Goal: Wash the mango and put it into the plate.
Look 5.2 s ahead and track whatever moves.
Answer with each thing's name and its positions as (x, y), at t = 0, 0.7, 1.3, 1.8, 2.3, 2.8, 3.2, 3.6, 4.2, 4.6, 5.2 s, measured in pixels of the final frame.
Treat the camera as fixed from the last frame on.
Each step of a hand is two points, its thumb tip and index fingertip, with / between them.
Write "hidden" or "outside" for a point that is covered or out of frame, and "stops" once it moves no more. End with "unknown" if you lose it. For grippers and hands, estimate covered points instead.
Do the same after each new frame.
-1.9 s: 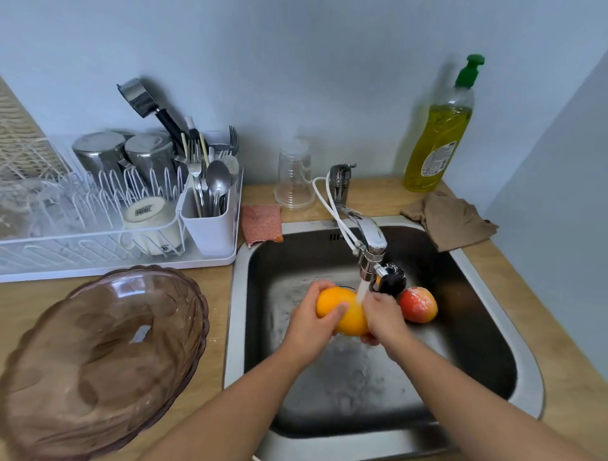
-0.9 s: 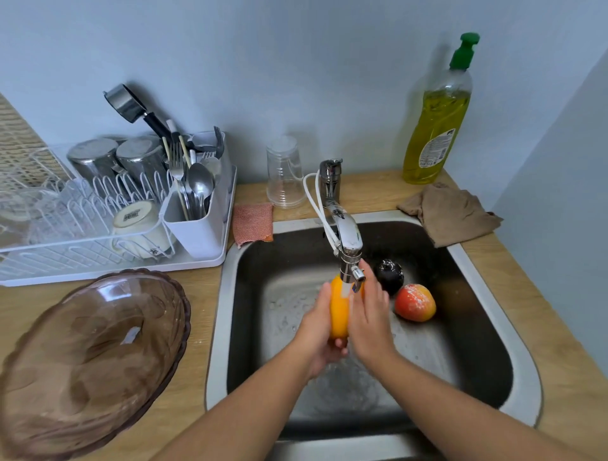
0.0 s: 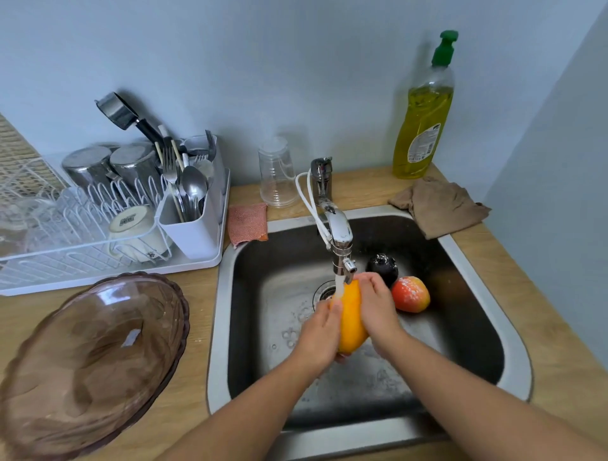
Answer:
yellow mango: (351, 317) (345, 308) (345, 314) (348, 314) (342, 306) (353, 310) (335, 309) (347, 307) (347, 314) (351, 323) (352, 314)
left hand: (333, 293)/(336, 297) (326, 289)/(335, 310) (336, 291)/(332, 290) (342, 296)/(339, 293) (326, 290)/(334, 293) (326, 300)/(346, 324) (320, 274)/(351, 293) (323, 290)/(330, 287) (337, 282)/(342, 300) (330, 277)/(339, 291) (334, 275)/(331, 279)
right hand: (358, 276)/(349, 277) (371, 270)/(353, 276) (350, 287)/(346, 297) (355, 282)/(352, 300) (359, 264)/(359, 290) (365, 260)/(350, 261) (334, 290)/(324, 278) (364, 281)/(355, 300) (356, 283)/(348, 274) (352, 278)/(343, 271) (367, 286)/(352, 294)

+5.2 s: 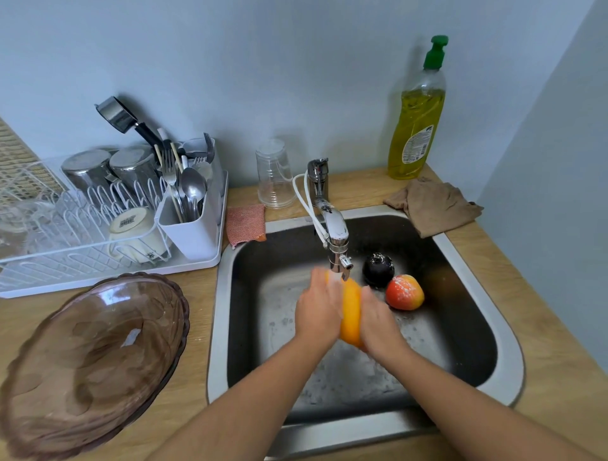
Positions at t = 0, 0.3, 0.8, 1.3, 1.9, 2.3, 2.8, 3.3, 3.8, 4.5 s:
yellow mango: (350, 311) (361, 307) (334, 317) (324, 316) (329, 345) (285, 317) (268, 296) (271, 292) (278, 302) (71, 342)
left hand: (331, 273)/(329, 277) (345, 280)/(355, 279) (330, 288)/(327, 283) (298, 281)/(307, 277) (320, 314)/(317, 310) (264, 313)/(269, 290) (255, 301)/(246, 271) (261, 300)/(250, 268) (270, 309)/(257, 277) (56, 341)/(48, 319)
right hand: (364, 283)/(349, 292) (370, 292)/(355, 310) (339, 282)/(324, 275) (334, 293)/(328, 279) (324, 356)/(333, 312) (282, 324)/(295, 279) (283, 302)/(278, 274) (286, 298)/(282, 270) (291, 306)/(290, 283) (79, 328)/(91, 308)

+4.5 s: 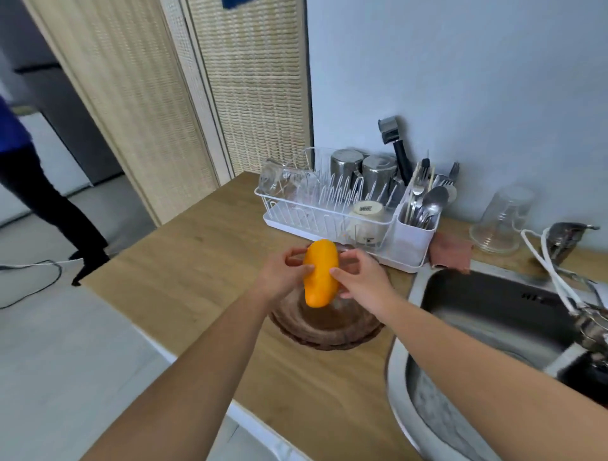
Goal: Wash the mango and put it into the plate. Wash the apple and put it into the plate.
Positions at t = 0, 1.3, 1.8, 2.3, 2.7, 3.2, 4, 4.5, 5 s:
yellow mango: (321, 273) (302, 290) stops
red-yellow apple: hidden outside outside (541, 387) (527, 378) (540, 383) (533, 384) stops
left hand: (314, 267)/(310, 251) (599, 420)/(593, 404) outside (552, 384)/(536, 363) (534, 384)/(535, 353) (539, 355)/(541, 371) (558, 362)/(553, 366) (532, 349)/(548, 371) (532, 347)/(537, 363)
right hand: (329, 267)/(337, 258) outside outside (562, 394)/(568, 367) (554, 364)/(528, 362) (573, 362)/(548, 363) (560, 356)/(535, 362) (562, 362)/(547, 370) (562, 365)/(550, 364)

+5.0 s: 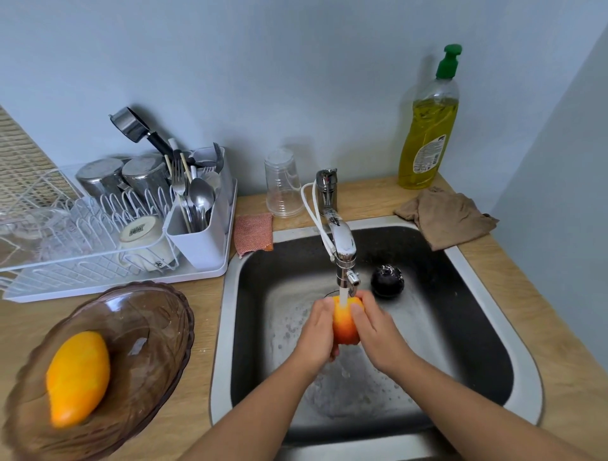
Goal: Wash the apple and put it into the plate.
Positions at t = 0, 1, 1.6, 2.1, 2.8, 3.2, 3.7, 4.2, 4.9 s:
left hand: (329, 296)/(340, 305) (337, 298)/(347, 307) (347, 332)/(343, 308) (345, 323)/(337, 311) (343, 290)/(354, 300) (335, 293)/(348, 298) (363, 340)/(350, 300) (330, 294)/(340, 308) (319, 297)/(335, 304)
right hand: (351, 301)/(344, 304) (354, 290)/(346, 307) (348, 305)/(344, 297) (348, 297)/(341, 304) (353, 310)/(350, 291) (359, 303)/(348, 299) (354, 299)/(346, 308) (347, 310)/(341, 302) (353, 297)/(341, 298)

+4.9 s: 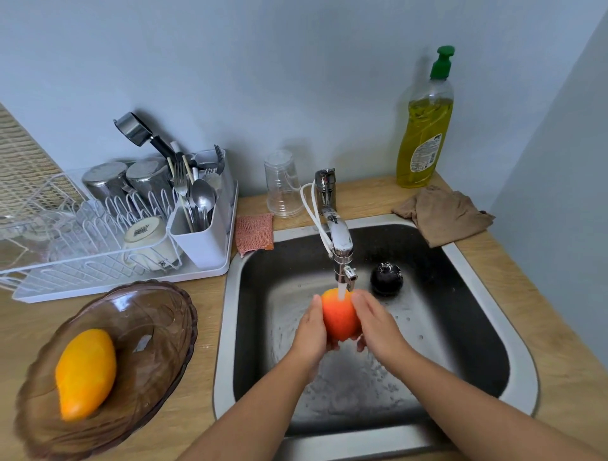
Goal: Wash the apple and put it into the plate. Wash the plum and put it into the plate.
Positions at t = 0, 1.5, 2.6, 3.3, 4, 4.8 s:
red-yellow apple: (341, 314) (286, 298) (245, 264) (160, 314) (134, 325) (134, 325)
left hand: (318, 294)/(334, 301) (256, 297)/(266, 292) (218, 282)/(209, 256) (115, 333)/(107, 311) (292, 336)/(300, 321) (385, 282)/(371, 268)
right hand: (352, 293)/(340, 294) (298, 299)/(296, 297) (248, 282)/(247, 257) (145, 328)/(146, 294) (331, 336)/(325, 334) (394, 280)/(397, 265)

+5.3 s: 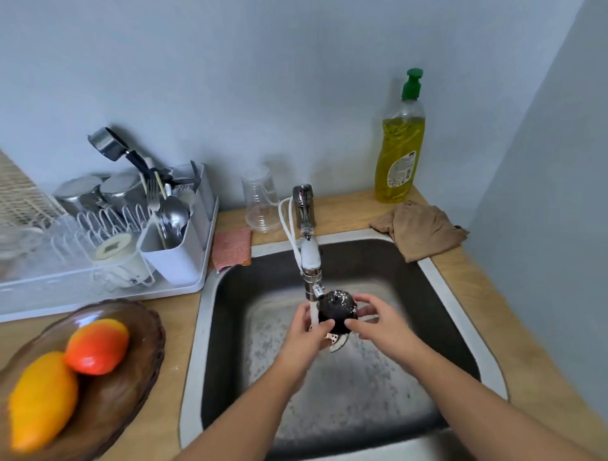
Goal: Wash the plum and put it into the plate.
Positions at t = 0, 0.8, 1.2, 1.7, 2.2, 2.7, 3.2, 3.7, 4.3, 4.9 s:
dark plum: (337, 311) (310, 333) (320, 339) (318, 332) (319, 334) (320, 328) (310, 331) (318, 339) (317, 330) (322, 344)
left hand: (333, 322)/(328, 301) (310, 334)/(308, 306) (315, 316)/(319, 314) (304, 310)/(316, 314) (309, 314)/(317, 319) (311, 316)/(312, 312) (297, 308)/(307, 321) (307, 314)/(309, 322) (303, 314)/(310, 315) (303, 314)/(323, 338)
right hand: (344, 322)/(346, 298) (321, 303)/(309, 316) (324, 307)/(310, 319) (326, 302)/(316, 317) (319, 314)/(311, 317) (323, 305)/(311, 319) (312, 317)/(302, 313) (316, 308)/(304, 319) (318, 316)/(309, 308) (326, 313)/(309, 321)

